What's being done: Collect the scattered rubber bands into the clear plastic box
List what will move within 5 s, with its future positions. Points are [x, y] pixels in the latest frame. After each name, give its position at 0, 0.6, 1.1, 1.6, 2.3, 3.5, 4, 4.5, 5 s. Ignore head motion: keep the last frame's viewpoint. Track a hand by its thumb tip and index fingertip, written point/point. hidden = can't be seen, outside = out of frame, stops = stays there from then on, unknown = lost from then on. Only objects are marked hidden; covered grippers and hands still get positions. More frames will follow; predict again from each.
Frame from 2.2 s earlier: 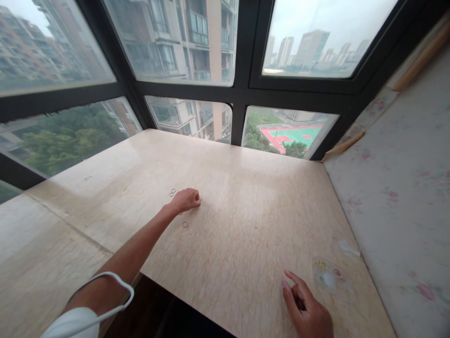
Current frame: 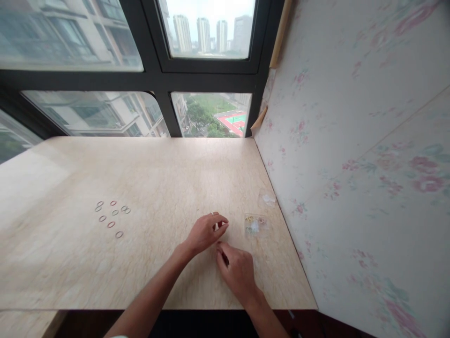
light green rubber band: [127, 210] [127, 210] [127, 210] [126, 212] [134, 217] [133, 254] [128, 239] [160, 230] [244, 231]
left hand: [226, 225]/[228, 226] [175, 220]/[180, 221] [174, 223]/[175, 228] [175, 224]/[177, 225] [177, 225]/[181, 219] [186, 239]/[190, 232] [185, 235]/[188, 223] [185, 232]/[187, 236] [184, 228]/[190, 229]
right hand: [221, 251]/[216, 250] [213, 246]/[213, 244] [129, 211]/[131, 213] [125, 214]/[132, 216] [130, 217]/[135, 218] [140, 256]/[139, 259] [123, 237]/[130, 236] [154, 230]/[162, 221] [244, 233]/[247, 231]

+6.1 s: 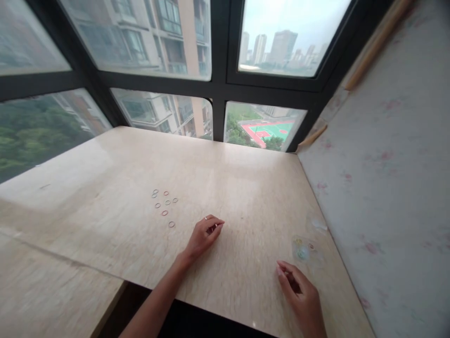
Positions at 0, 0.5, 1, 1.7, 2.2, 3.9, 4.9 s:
yellow-green rubber band: [168, 202] [168, 202] [169, 201] [218, 209] [305, 241] hidden hidden
left hand: [220, 224]/[224, 225] [162, 206]/[163, 206] [167, 203]/[165, 209] [215, 206]/[216, 209] [300, 241]/[301, 243] [230, 230]/[233, 230] [230, 227]/[230, 232]

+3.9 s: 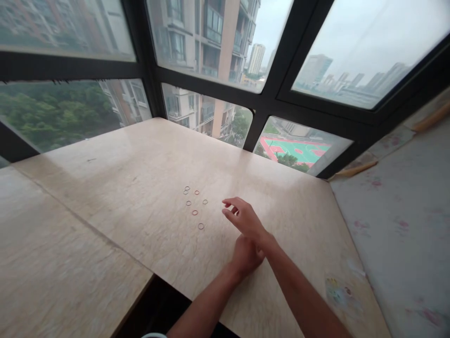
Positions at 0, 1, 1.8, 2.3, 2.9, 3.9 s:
dark green rubber band: [205, 202] [212, 206] [266, 233] [344, 290] [353, 298] [336, 279]
left hand: [262, 247]/[265, 248] [263, 244]/[262, 250] [261, 239]/[263, 244] [265, 238]/[266, 239] [266, 244]/[266, 244] [268, 244]/[268, 246]
right hand: [226, 210]/[222, 204] [214, 211]/[213, 212] [269, 229]/[270, 230] [349, 291]/[347, 289] [359, 300]/[353, 295] [340, 277]/[334, 281]

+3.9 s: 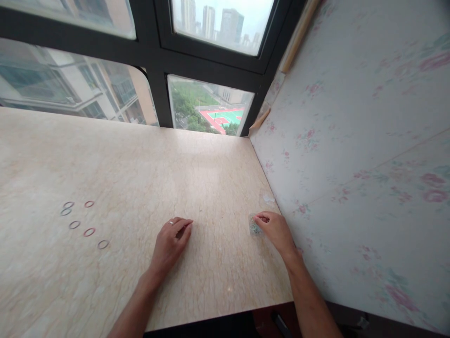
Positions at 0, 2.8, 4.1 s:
blue rubber band: [66, 212] [38, 217] hidden
left hand: [190, 225]/[193, 225] [33, 218]/[42, 213] [238, 221]/[241, 220]

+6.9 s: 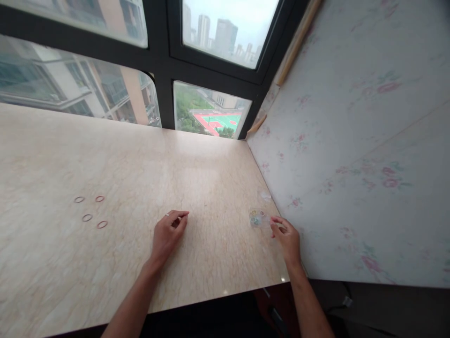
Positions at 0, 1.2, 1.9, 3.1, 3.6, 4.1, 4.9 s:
red rubber band: [102, 224] [102, 224] [109, 231] [268, 216] hidden hidden hidden
left hand: [186, 217]/[189, 216] [99, 233]/[100, 217] [107, 239]/[112, 233] [268, 216]/[270, 216] [253, 212]/[258, 209] [174, 213]/[180, 210] [159, 221]/[167, 219]
right hand: [273, 222]/[273, 219] [242, 246]/[240, 241] [245, 245]/[241, 244] [244, 243]/[244, 250] [247, 244]/[242, 245] [245, 245]/[241, 246] [109, 199]/[98, 194]

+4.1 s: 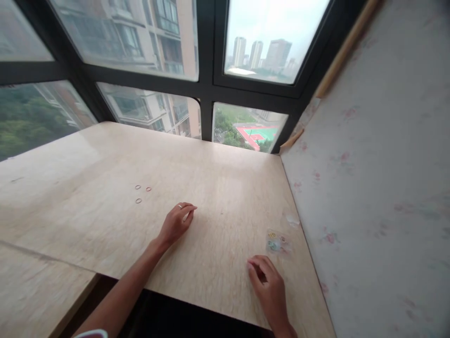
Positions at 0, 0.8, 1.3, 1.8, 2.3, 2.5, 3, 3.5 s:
red rubber band: [148, 189] [148, 189] [151, 194] [157, 195] [202, 196] [236, 214] [290, 245] [282, 244]
left hand: [192, 212]/[197, 210] [181, 216]/[186, 216] [179, 213]/[184, 213] [179, 211]/[186, 208] [180, 209]/[186, 207] [181, 207]/[185, 206] [182, 206]/[184, 204] [182, 205]/[183, 203]
right hand: [251, 265]/[247, 265] [152, 190]/[147, 185] [151, 194]/[153, 195] [156, 193]/[157, 194] [200, 197]/[205, 195] [236, 214]/[239, 214] [293, 244]/[293, 244] [295, 253]/[294, 250]

